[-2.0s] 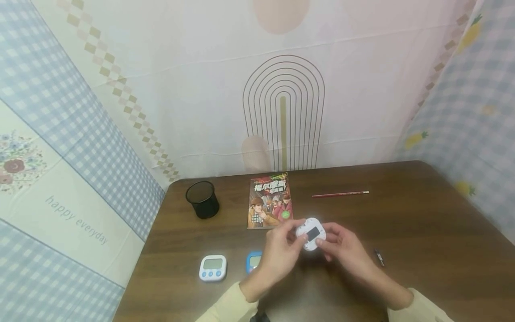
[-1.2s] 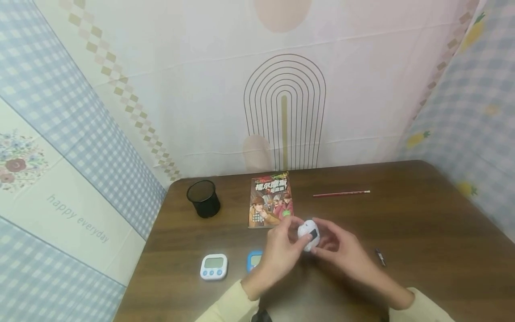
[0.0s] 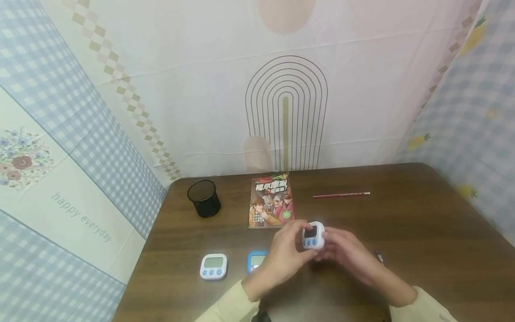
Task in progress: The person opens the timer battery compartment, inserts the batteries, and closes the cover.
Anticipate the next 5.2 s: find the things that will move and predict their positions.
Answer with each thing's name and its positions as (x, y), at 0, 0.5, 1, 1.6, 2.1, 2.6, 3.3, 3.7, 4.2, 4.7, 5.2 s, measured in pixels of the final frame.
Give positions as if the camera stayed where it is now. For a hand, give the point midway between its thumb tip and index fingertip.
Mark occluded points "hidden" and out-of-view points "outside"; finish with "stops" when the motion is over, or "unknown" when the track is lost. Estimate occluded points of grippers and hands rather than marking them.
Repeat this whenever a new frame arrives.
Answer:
white digital timer: (314, 235) (311, 239) (309, 243) (309, 245) (310, 249) (310, 253) stops
blue digital timer: (256, 261) (256, 261) (256, 261) (256, 261) (256, 261) (256, 261) (256, 261) (256, 261) (256, 261) (266, 267) (268, 267)
left hand: (315, 239) (313, 244) (308, 248) (309, 251) (307, 252) (307, 256) (308, 258) (307, 253) (286, 257) (271, 265) (270, 266)
right hand: (317, 234) (318, 237) (317, 236) (315, 245) (316, 249) (316, 253) stops

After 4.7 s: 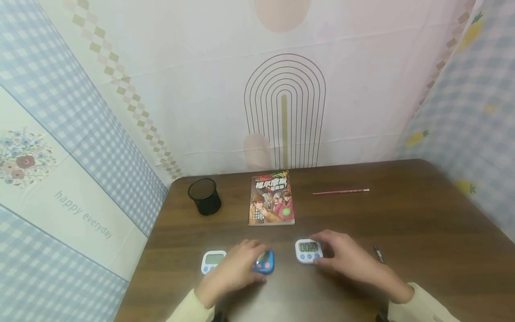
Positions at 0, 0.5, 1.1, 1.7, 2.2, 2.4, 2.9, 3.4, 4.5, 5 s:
blue digital timer: (263, 261) (265, 261) (263, 257) (269, 254) (281, 250) (283, 250) (295, 249) (300, 246) (302, 239) (302, 237)
left hand: (271, 262) (270, 262) (270, 260) (275, 255) (289, 249) (293, 251) (308, 250) (313, 247) (310, 239) (304, 238)

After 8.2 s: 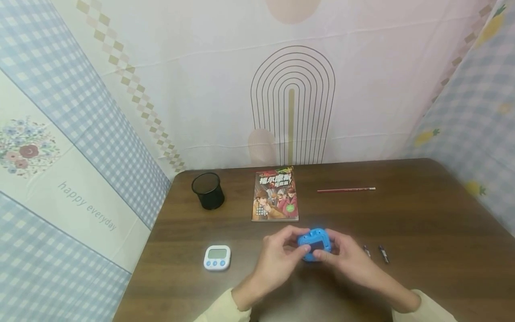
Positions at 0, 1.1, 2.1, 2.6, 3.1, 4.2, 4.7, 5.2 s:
blue digital timer: (315, 243) (315, 244) (305, 236) (300, 229) stops
blue battery cover: (311, 259) (311, 258) (312, 252) (317, 254) (314, 276) (320, 305) (320, 305) (325, 306)
left hand: (312, 239) (312, 239) (303, 231) (297, 224) stops
right hand: (313, 244) (312, 244) (315, 238) (313, 255) (313, 279) (327, 308) (327, 305) (333, 295)

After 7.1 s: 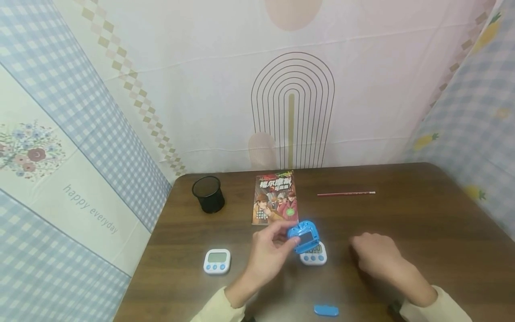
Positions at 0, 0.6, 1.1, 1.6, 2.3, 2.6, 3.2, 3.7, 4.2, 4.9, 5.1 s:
small black battery: hidden hidden hidden (325, 241) (324, 243) (322, 244) (320, 248) (319, 251) (316, 256) stops
right hand: (361, 253) (343, 248) (332, 241) (325, 243) (324, 244) (322, 247) (320, 250) (317, 253) (315, 260) stops

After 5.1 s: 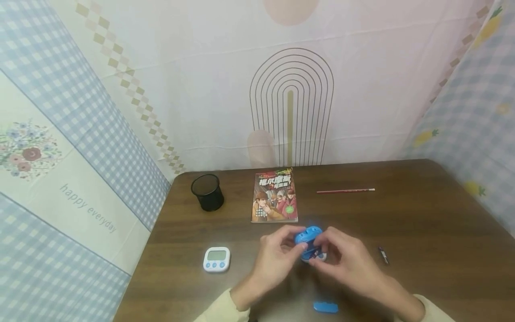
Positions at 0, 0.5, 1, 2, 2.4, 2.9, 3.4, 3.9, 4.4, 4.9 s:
small black battery: (314, 255) (315, 254) (316, 253) (318, 254) (318, 254) (318, 254) (320, 255) (319, 255) (310, 248) (308, 245)
right hand: (313, 255) (314, 248) (314, 243) (314, 244) (312, 244) (312, 244) (311, 246) (310, 245) (315, 246) (318, 280)

